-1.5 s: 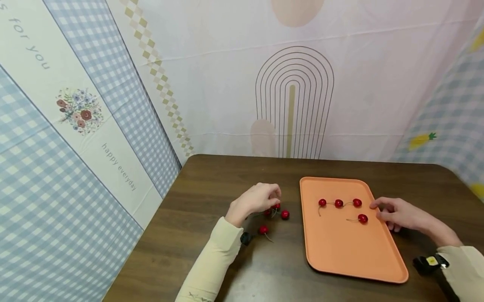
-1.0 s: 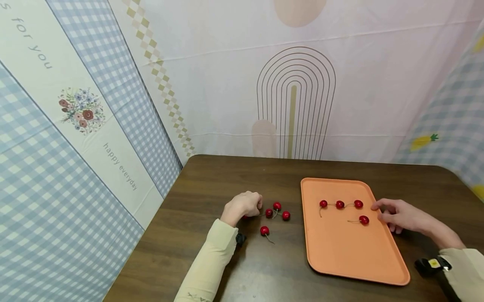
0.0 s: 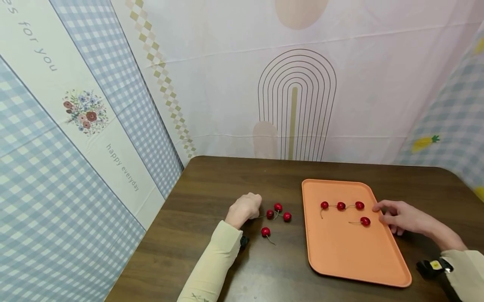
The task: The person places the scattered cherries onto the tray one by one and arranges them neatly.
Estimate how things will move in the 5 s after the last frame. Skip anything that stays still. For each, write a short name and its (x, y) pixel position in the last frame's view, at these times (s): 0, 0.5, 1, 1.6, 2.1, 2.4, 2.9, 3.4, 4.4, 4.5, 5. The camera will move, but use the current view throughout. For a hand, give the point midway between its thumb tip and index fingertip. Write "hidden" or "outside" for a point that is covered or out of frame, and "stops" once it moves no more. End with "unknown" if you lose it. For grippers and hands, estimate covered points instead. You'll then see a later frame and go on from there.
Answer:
red cherry with stem: hidden hidden (253, 211) (293, 198) (323, 204) (334, 215) (340, 228) (344, 222) stops
left hand: (257, 211) (258, 206) (261, 201) (296, 190) (326, 196) (333, 207) (333, 221) (335, 220) (329, 210) (326, 206) (305, 201)

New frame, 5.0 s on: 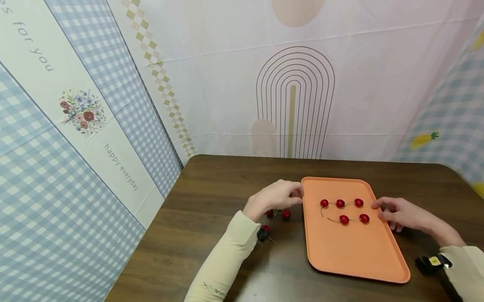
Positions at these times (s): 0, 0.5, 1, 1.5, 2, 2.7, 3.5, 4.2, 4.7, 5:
red cherry with stem: (269, 214) (269, 214) (269, 214) (269, 214) (271, 206) (295, 201) (325, 220) (331, 223) (335, 225) (332, 220)
left hand: (304, 199) (277, 205) (261, 212) (258, 216) (260, 210) (290, 195) (322, 217) (330, 232) (329, 231) (328, 228)

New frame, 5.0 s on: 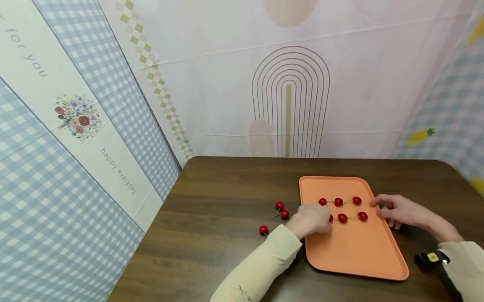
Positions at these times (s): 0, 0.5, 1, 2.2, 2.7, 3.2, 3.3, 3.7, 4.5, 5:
red cherry with stem: (280, 206) (280, 206) (280, 206) (280, 206) (280, 206) (283, 204) (285, 203) (311, 202) (356, 226) (369, 235)
left hand: (327, 226) (325, 227) (319, 208) (278, 212) (275, 216) (273, 211) (275, 209) (301, 207) (345, 224) (359, 235)

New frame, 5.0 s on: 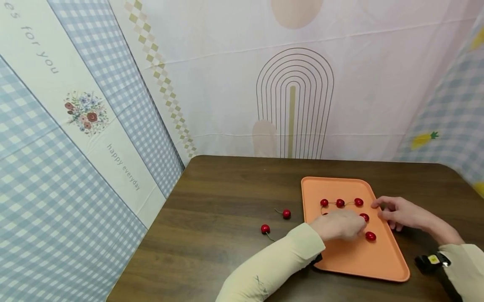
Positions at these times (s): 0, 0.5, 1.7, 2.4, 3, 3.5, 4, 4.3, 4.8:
red cherry with stem: (287, 214) (287, 214) (287, 214) (287, 214) (287, 213) (286, 206) (284, 204) (297, 204) (329, 213)
left hand: (361, 236) (358, 235) (294, 201) (276, 211) (274, 212) (274, 214) (273, 212) (285, 214) (314, 220)

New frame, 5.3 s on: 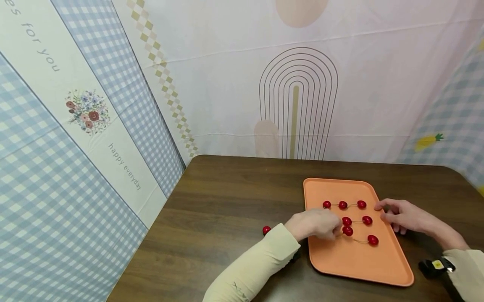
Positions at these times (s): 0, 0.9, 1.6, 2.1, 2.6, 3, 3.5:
left hand: (331, 232) (337, 235) (304, 222) (281, 237) (273, 241) (274, 240) unknown

